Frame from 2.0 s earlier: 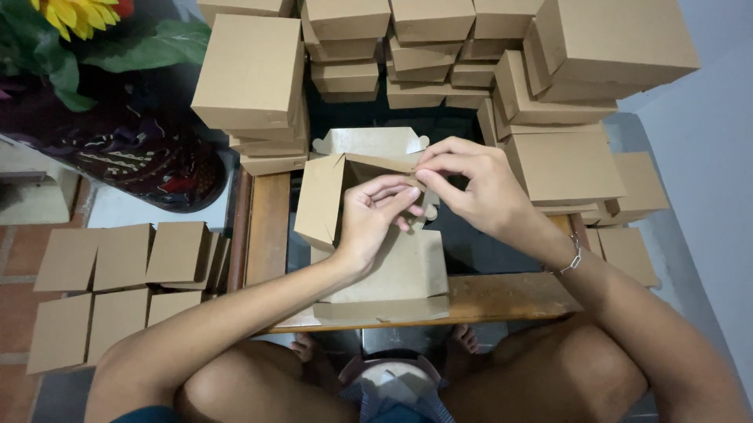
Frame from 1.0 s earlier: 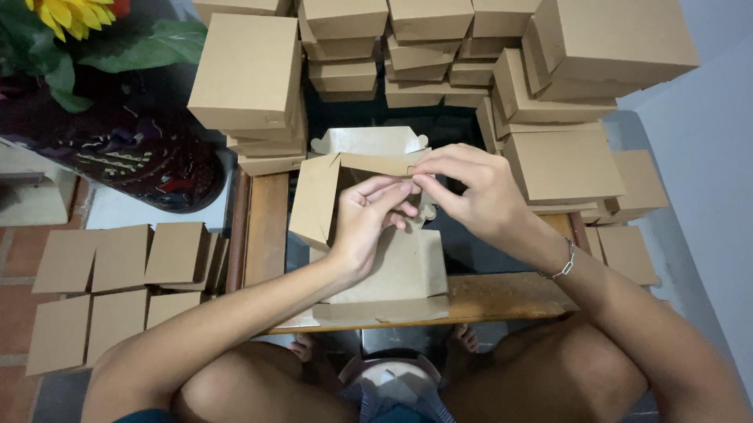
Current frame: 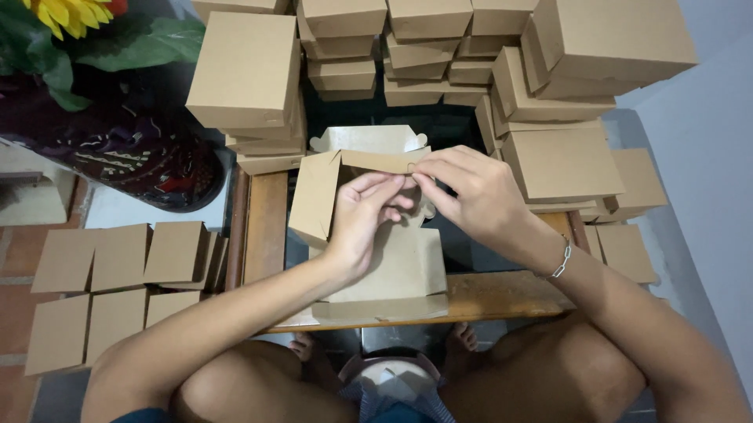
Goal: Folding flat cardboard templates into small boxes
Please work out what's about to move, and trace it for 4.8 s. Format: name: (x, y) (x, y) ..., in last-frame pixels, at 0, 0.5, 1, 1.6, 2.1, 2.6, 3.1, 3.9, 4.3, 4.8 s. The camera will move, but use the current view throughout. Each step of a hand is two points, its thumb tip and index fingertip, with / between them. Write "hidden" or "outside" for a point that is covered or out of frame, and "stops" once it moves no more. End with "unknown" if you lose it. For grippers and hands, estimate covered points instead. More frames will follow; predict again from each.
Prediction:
left hand: (404, 179)/(407, 172) (403, 179)/(405, 180) (404, 184)/(405, 185) (398, 184)/(403, 185) (400, 180)/(405, 185) (401, 179)/(401, 186) (391, 172)/(410, 174) (394, 249)/(416, 229) (406, 248)/(416, 237) (403, 249)/(424, 229)
right hand: (419, 173)/(413, 173) (417, 176)/(414, 177) (415, 182)/(417, 183) (414, 186)/(406, 182) (416, 189)/(407, 181) (410, 191)/(406, 183) (419, 178)/(409, 171) (397, 164)/(393, 167) (390, 161)/(403, 170) (390, 163)/(402, 170)

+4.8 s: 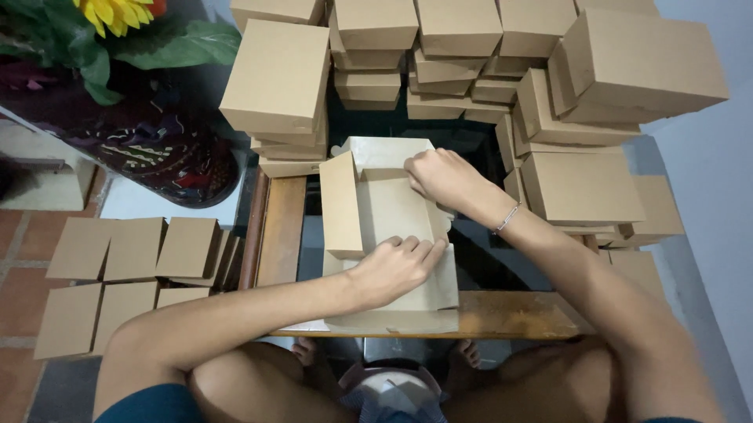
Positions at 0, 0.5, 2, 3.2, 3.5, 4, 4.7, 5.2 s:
left hand: (418, 259)/(441, 242) (417, 258)/(440, 241) (426, 270)/(440, 243) (432, 274)/(440, 244) stops

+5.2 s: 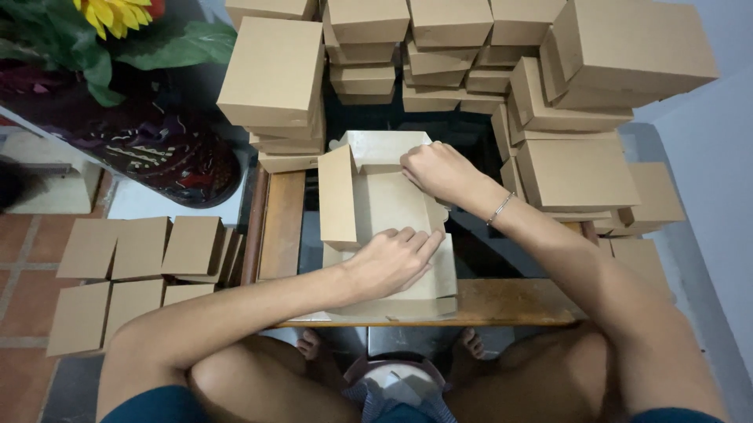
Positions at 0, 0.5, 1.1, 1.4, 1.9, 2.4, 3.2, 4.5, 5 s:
partly folded brown cardboard box: (380, 203) (379, 203) (379, 202) (377, 200) (378, 202) (376, 197) (386, 181) (377, 202) (379, 219)
left hand: (428, 265)/(441, 232) (429, 266)/(440, 233) (430, 265)/(440, 233) (431, 265)/(439, 235) (432, 259)/(429, 238) (430, 228)/(431, 228) (412, 192)/(421, 190) (419, 202)/(407, 196) (415, 192)/(408, 195)
right hand: (408, 170)/(413, 171) (410, 169)/(414, 173) (406, 169)/(416, 174) (402, 165)/(417, 175) (406, 160)/(407, 167) (430, 163)/(423, 144) (417, 210)/(441, 186) (440, 191)/(435, 185) (435, 191)/(431, 184)

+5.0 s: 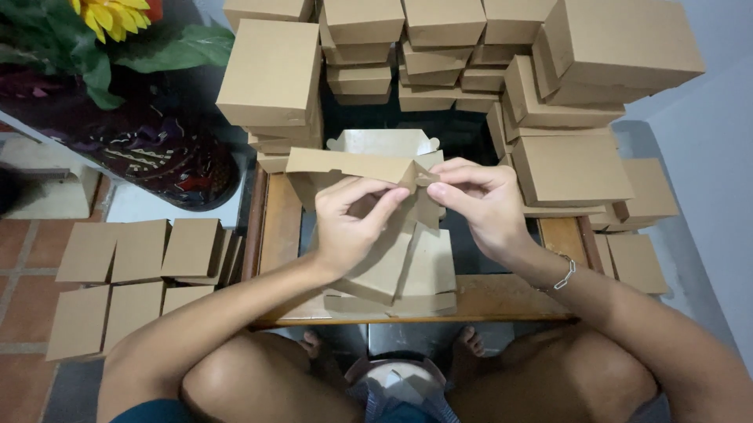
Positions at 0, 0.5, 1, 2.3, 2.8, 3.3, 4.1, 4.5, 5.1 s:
left hand: (408, 190)/(402, 192) (407, 189)/(403, 191) (411, 191)/(406, 192) (403, 192)/(405, 189) (403, 196)/(404, 192) (410, 195)/(409, 189) (407, 202)/(408, 198) (416, 197)/(410, 178) (412, 192)/(417, 190)
right hand: (429, 189)/(424, 182) (425, 189)/(422, 182) (424, 185)/(422, 181) (417, 192)/(420, 182) (418, 195)/(419, 184) (415, 198)/(419, 188) (409, 205)/(416, 199) (412, 194)/(416, 188) (413, 192)/(413, 168)

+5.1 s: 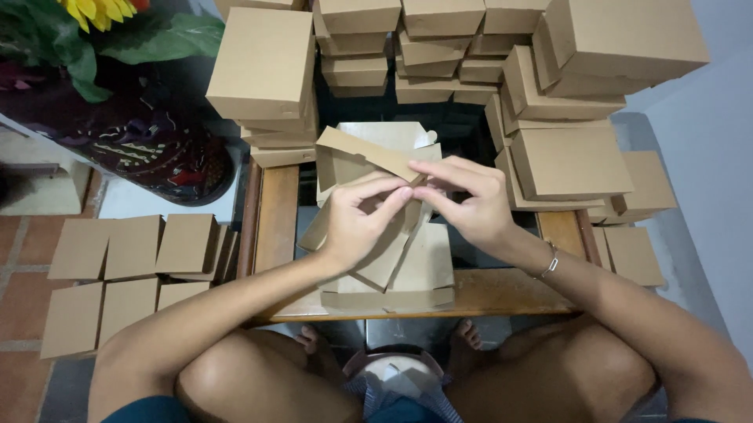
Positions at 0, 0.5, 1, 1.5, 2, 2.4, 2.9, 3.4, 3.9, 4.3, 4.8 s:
partly folded brown cardboard box: (374, 208) (386, 199) (380, 194) (393, 228) (408, 244) (410, 250) stops
left hand: (409, 186)/(415, 184) (400, 182)/(413, 173) (298, 115)/(334, 123) (338, 167)/(392, 171) (382, 204)/(401, 166) (391, 220)/(405, 163) (388, 212)/(404, 163) (389, 217)/(409, 166) stops
right hand: (411, 187)/(410, 162) (440, 152)/(435, 133) (460, 134)/(447, 123) (435, 155)/(419, 146) (418, 168)/(412, 179) (427, 178)/(418, 179) (418, 164)/(413, 180) (427, 176)/(429, 195) stops

